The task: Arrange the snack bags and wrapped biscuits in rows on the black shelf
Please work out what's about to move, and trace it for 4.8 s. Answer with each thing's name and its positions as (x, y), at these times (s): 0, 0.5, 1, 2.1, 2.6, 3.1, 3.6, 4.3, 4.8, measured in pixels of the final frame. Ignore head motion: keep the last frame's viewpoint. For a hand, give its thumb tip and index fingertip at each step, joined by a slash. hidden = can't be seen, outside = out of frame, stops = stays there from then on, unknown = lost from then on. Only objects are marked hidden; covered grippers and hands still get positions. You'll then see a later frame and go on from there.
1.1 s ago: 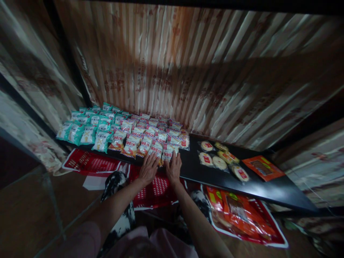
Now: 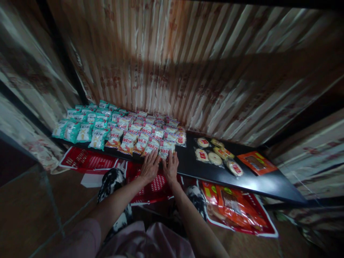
left hand: (157, 165)/(161, 156) (163, 167)/(167, 159) (169, 168)/(172, 160) (173, 170)/(175, 161) (171, 169)/(174, 160) (169, 166)/(172, 157) (170, 166)/(173, 156) (157, 154)/(151, 144) (155, 151)/(148, 143)
right hand: (164, 159)/(170, 151) (166, 161)/(171, 151) (170, 162)/(173, 152) (173, 164)/(173, 153) (172, 164)/(174, 153) (172, 162)/(173, 152) (173, 159)/(176, 150) (169, 158)/(174, 148) (169, 157)/(175, 148)

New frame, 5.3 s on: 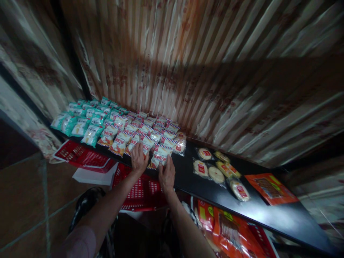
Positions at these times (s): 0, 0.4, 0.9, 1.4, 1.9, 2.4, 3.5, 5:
left hand: (148, 153)/(142, 143) (150, 155)/(146, 144) (150, 155)/(148, 144) (121, 148)/(115, 140) (123, 146)/(117, 138) (124, 147)/(119, 138) (126, 146)/(122, 137) (101, 137)/(94, 132)
right hand: (161, 165)/(168, 155) (160, 165)/(167, 156) (158, 165)/(164, 155) (150, 164)/(151, 153) (150, 163)/(151, 153) (150, 163)/(151, 153) (143, 162)/(141, 153) (142, 161)/(141, 153)

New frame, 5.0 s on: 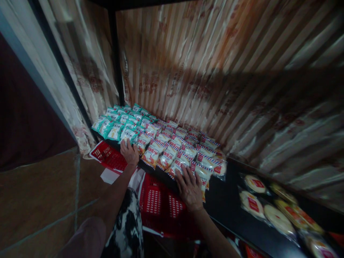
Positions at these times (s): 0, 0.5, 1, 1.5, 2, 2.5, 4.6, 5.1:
left hand: (135, 145)/(128, 139) (137, 146)/(132, 138) (137, 146)/(130, 139) (153, 159)/(149, 148) (156, 160)/(151, 149) (174, 174)/(172, 161) (204, 257)/(199, 252) outside
right hand: (177, 180)/(176, 171) (177, 180)/(176, 170) (177, 180)/(176, 171) (178, 180)/(176, 171) (178, 182)/(176, 172) (179, 182)/(177, 172) outside/(202, 257) outside

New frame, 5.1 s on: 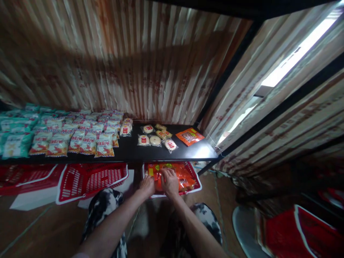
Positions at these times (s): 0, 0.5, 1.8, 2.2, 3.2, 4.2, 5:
left hand: (152, 184)/(153, 182) (160, 187)/(155, 178) (159, 179)/(153, 175) (159, 180)/(154, 175) (159, 178)/(153, 175) (158, 175)/(154, 175) (159, 172)/(155, 167)
right hand: (162, 174)/(159, 170) (163, 187)/(162, 176) (176, 183)/(178, 174) (178, 183)/(178, 173) stops

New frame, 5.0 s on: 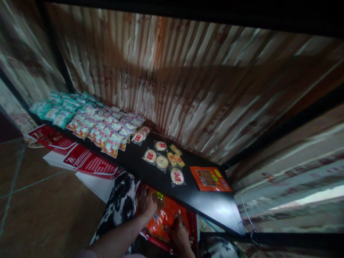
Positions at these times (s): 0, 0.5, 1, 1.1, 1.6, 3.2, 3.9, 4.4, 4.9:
left hand: (151, 200)/(150, 190) (151, 203)/(153, 193) (154, 206)/(154, 192) (156, 210)/(156, 194) (159, 214)/(158, 199) stops
right hand: (171, 226)/(174, 216) (170, 226)/(172, 217) (169, 226)/(174, 217) (168, 226)/(173, 217) (176, 211)/(177, 207) unknown

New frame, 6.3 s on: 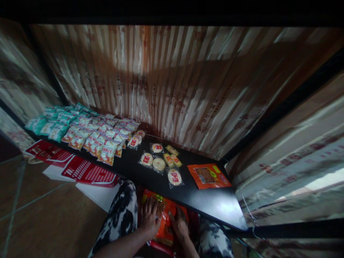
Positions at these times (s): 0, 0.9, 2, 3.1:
left hand: (159, 218)/(157, 203) (159, 216)/(158, 203) (150, 208)/(153, 199) (142, 167)/(142, 158)

